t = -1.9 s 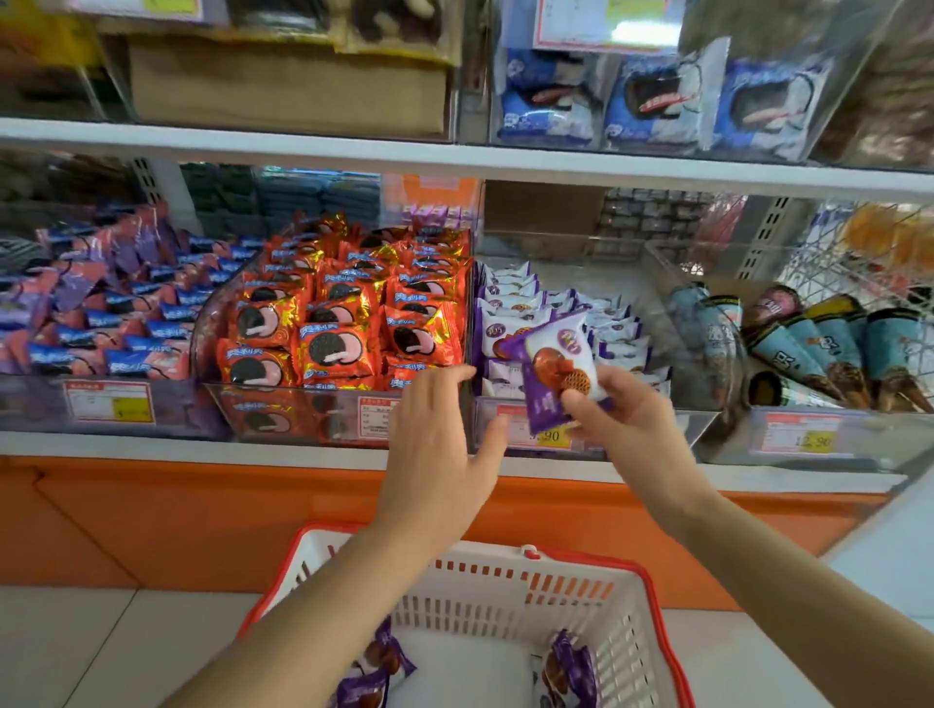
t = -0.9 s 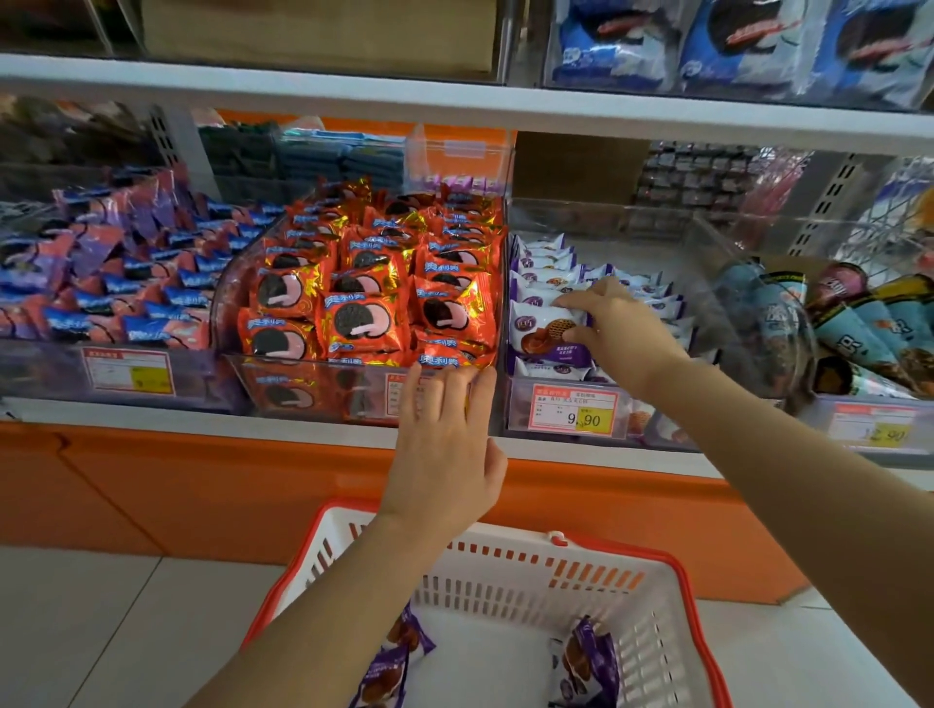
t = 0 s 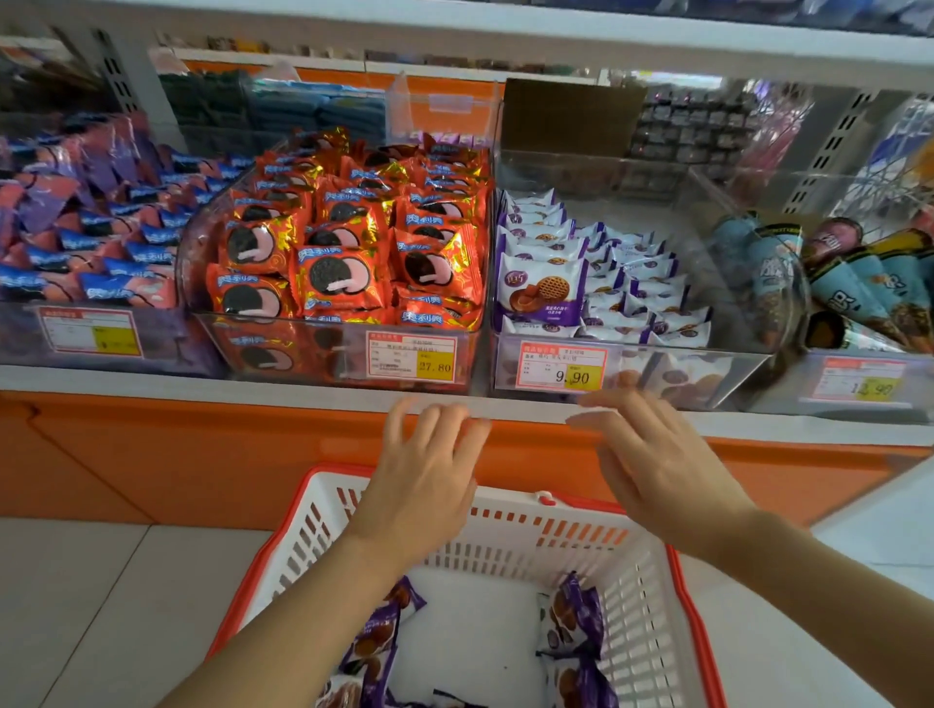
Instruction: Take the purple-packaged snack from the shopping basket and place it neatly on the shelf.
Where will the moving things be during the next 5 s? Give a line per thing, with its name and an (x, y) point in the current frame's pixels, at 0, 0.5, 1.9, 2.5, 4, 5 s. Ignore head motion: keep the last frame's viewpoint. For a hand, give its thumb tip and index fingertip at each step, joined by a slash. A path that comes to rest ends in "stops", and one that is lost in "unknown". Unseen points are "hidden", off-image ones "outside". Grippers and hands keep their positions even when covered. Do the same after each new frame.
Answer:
purple and white snack packet: (571, 616) (571, 616) (540, 588) (566, 460) (531, 299) (539, 284)
purple and white snack packet: hidden hidden (421, 581) (439, 438) (473, 337) (539, 306)
left hand: (467, 477)/(475, 424) (356, 677)/(378, 626) (437, 597)/(436, 552) (448, 454)/(427, 407) (465, 349)/(461, 295) (472, 430)/(491, 347)
right hand: (594, 435)/(572, 416) (558, 600)/(548, 556) (522, 580)/(541, 542) (550, 480)/(569, 451) (549, 289)/(553, 269) (538, 291)/(558, 272)

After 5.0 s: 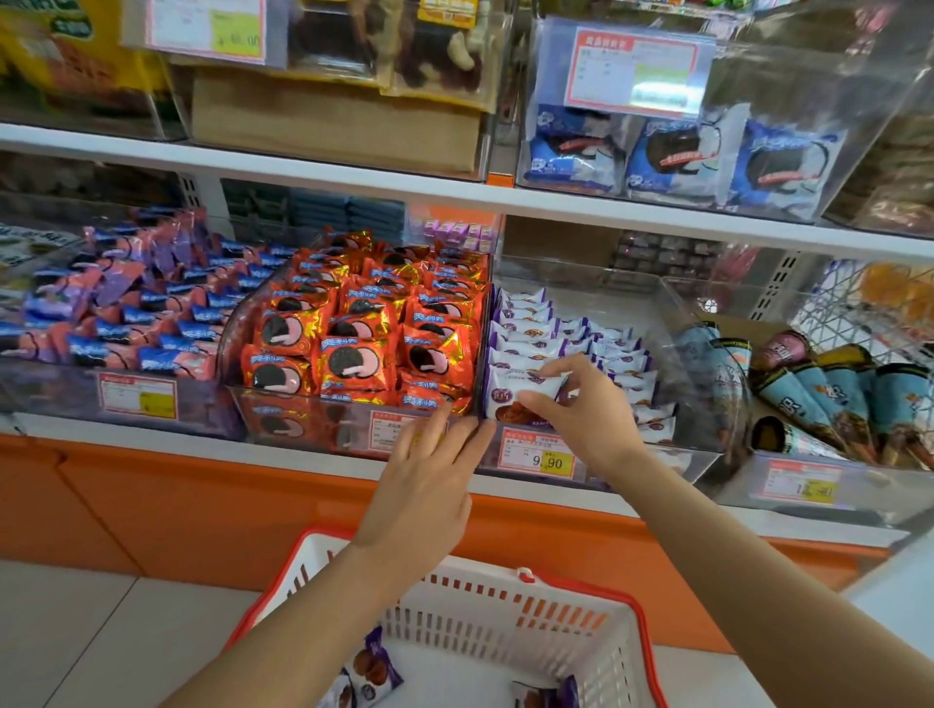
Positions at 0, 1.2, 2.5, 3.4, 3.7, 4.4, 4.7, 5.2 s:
purple and white snack packet: hidden hidden outside outside outside (512, 578) (515, 505) (617, 344)
purple and white snack packet: hidden hidden outside (437, 698) (442, 671) (416, 516) (448, 448) (511, 334)
left hand: (457, 503)/(478, 429) (436, 564)/(466, 497) outside (451, 699)/(434, 668) (466, 691)/(453, 639) (424, 540)/(423, 496) (458, 470)/(457, 414) (516, 348)/(510, 316)
right hand: (519, 385)/(538, 368) (568, 538)/(551, 497) outside (508, 703)/(505, 695) (519, 670)/(512, 681) (509, 587)/(515, 560) (525, 500)/(519, 486) (619, 343)/(630, 349)

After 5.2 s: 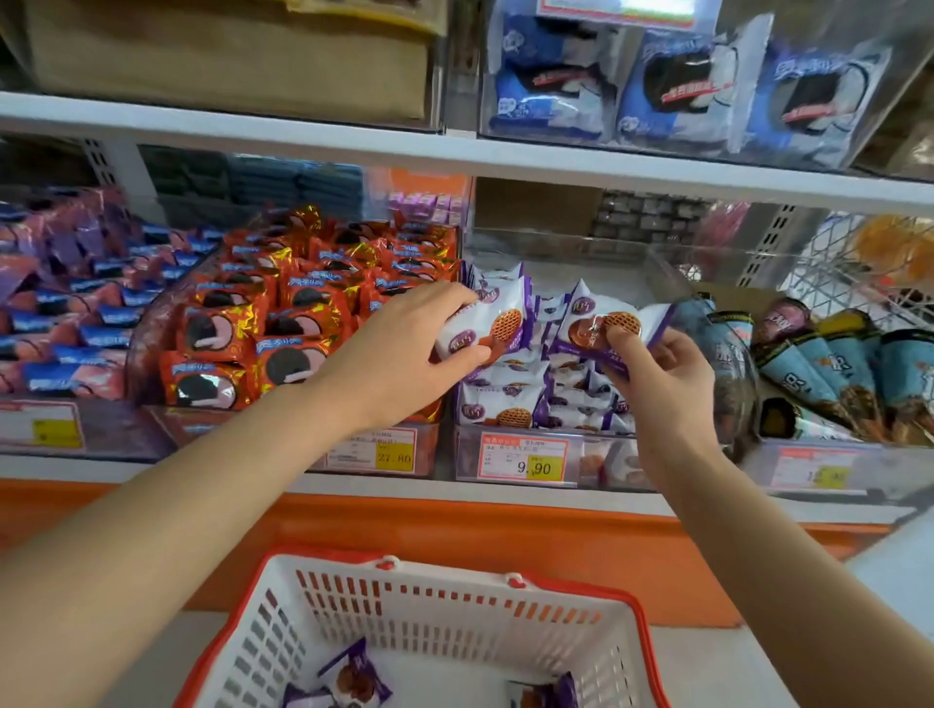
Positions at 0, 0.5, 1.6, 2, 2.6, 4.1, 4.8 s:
purple and white snack packet: (609, 327) (572, 294) (551, 275) stops
purple and white snack packet: (485, 324) (499, 313) (502, 316) (503, 317) (516, 301) (554, 292) (556, 290)
left hand: (491, 341)/(483, 301) (510, 328)/(490, 296) (513, 323)/(494, 305) (513, 326)/(497, 305) (521, 310)/(497, 276) (483, 341)/(461, 349) (485, 387)/(481, 378)
right hand: (610, 326)/(622, 331) (570, 293)/(595, 293) (560, 277)/(584, 259) (558, 279)/(593, 259) (526, 297)/(526, 281) (573, 293)/(584, 263) (568, 404)/(561, 395)

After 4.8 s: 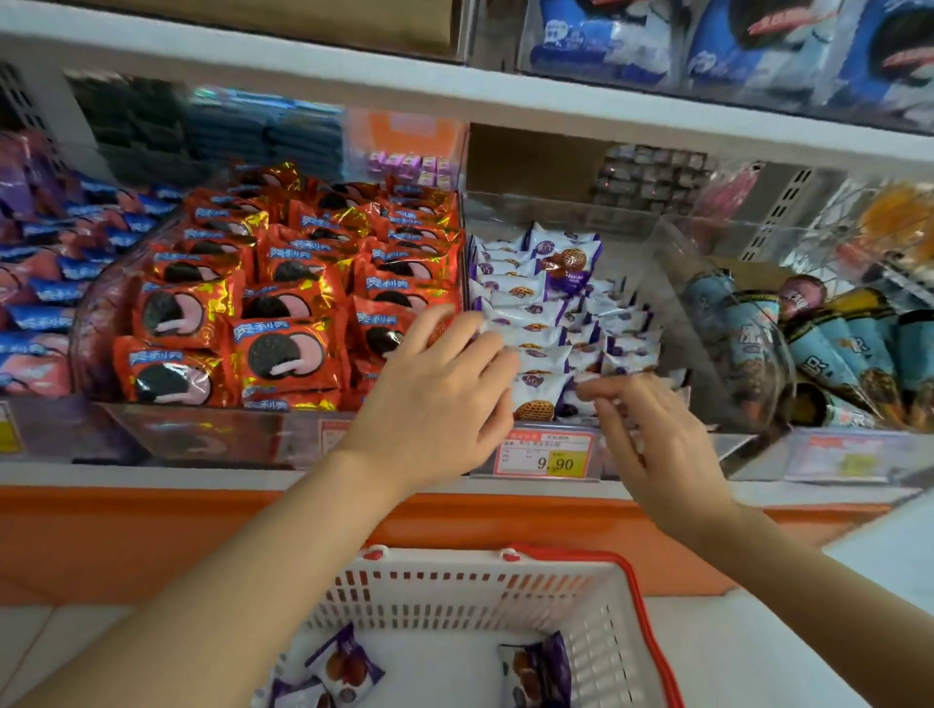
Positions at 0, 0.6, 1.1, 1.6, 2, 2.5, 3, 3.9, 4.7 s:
purple and white snack packet: hidden outside outside outside (496, 704) (483, 667) (516, 606) (627, 285) (569, 276)
purple and white snack packet: hidden hidden outside outside outside (412, 658) (430, 589) (531, 297) (529, 286)
left hand: (503, 377)/(495, 366) (427, 671)/(434, 650) outside outside outside/(341, 687) (415, 670)/(405, 624) (439, 607)/(437, 564) (488, 322)/(512, 272) (506, 307)/(505, 264)
right hand: (593, 395)/(581, 384) (542, 646)/(526, 625) outside/(527, 683) outside/(511, 690) (489, 701)/(501, 666) (481, 680)/(482, 645) (523, 624)/(523, 574) (620, 292)/(645, 284) (591, 286)/(580, 262)

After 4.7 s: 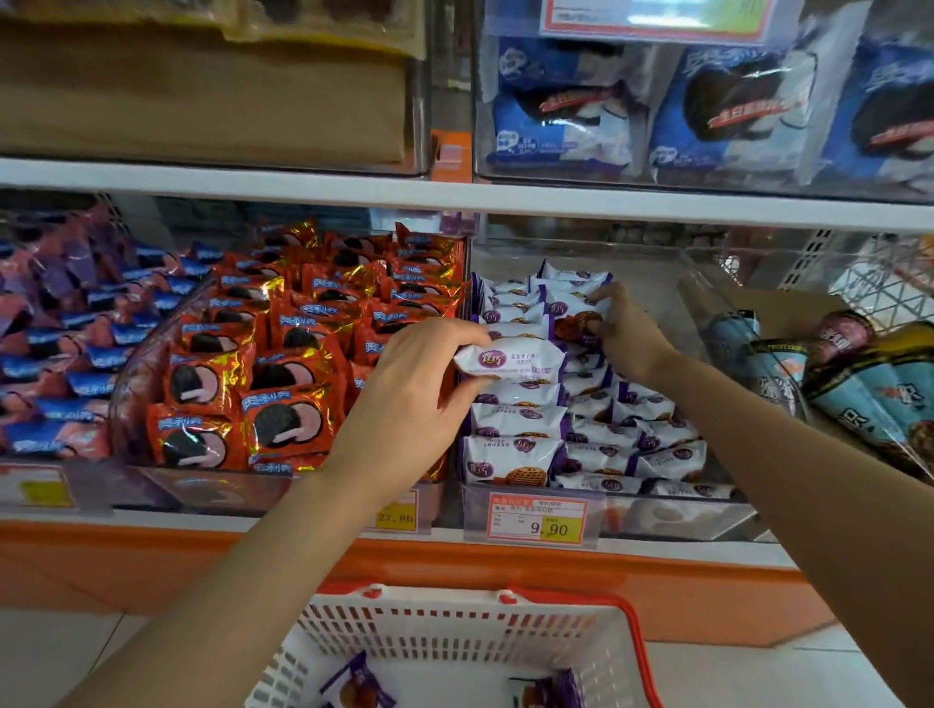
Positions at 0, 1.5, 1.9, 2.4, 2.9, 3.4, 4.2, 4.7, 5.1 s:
purple and white snack packet: (511, 359) (565, 375) (609, 350) (594, 330) (579, 328) stops
left hand: (491, 376)/(489, 334) (562, 341)/(552, 287) (519, 368)/(507, 343) (476, 387)/(463, 378) (478, 388)/(464, 375) (467, 385)/(458, 371) outside outside outside
right hand: (604, 326)/(593, 301) (546, 419)/(553, 382) (606, 345)/(620, 333) (598, 323)/(612, 306) (593, 325)/(584, 297) (590, 361)/(585, 334) outside outside outside

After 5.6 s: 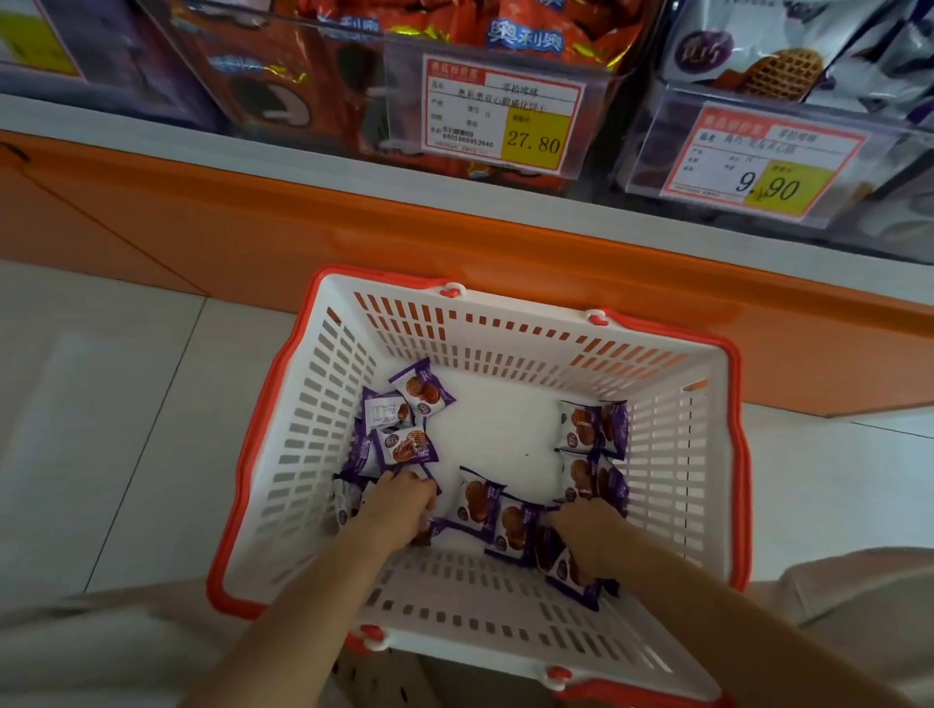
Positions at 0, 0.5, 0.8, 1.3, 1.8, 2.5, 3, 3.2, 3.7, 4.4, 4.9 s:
purple and white snack packet: (571, 562) (588, 530) (593, 451) (622, 384) outside outside outside outside outside stops
purple and white snack packet: (417, 507) (449, 467) (480, 418) (568, 361) (776, 122) outside outside outside hidden hidden outside
left hand: (424, 512)/(433, 497) (451, 465)/(439, 456) (482, 412)/(474, 401) (564, 368)/(556, 361) (669, 190)/(621, 147) outside outside outside outside unknown
right hand: (585, 553)/(556, 521) (591, 543)/(577, 501) (565, 457)/(575, 415) (591, 392)/(610, 351) (920, 248)/outside outside outside outside outside outside outside

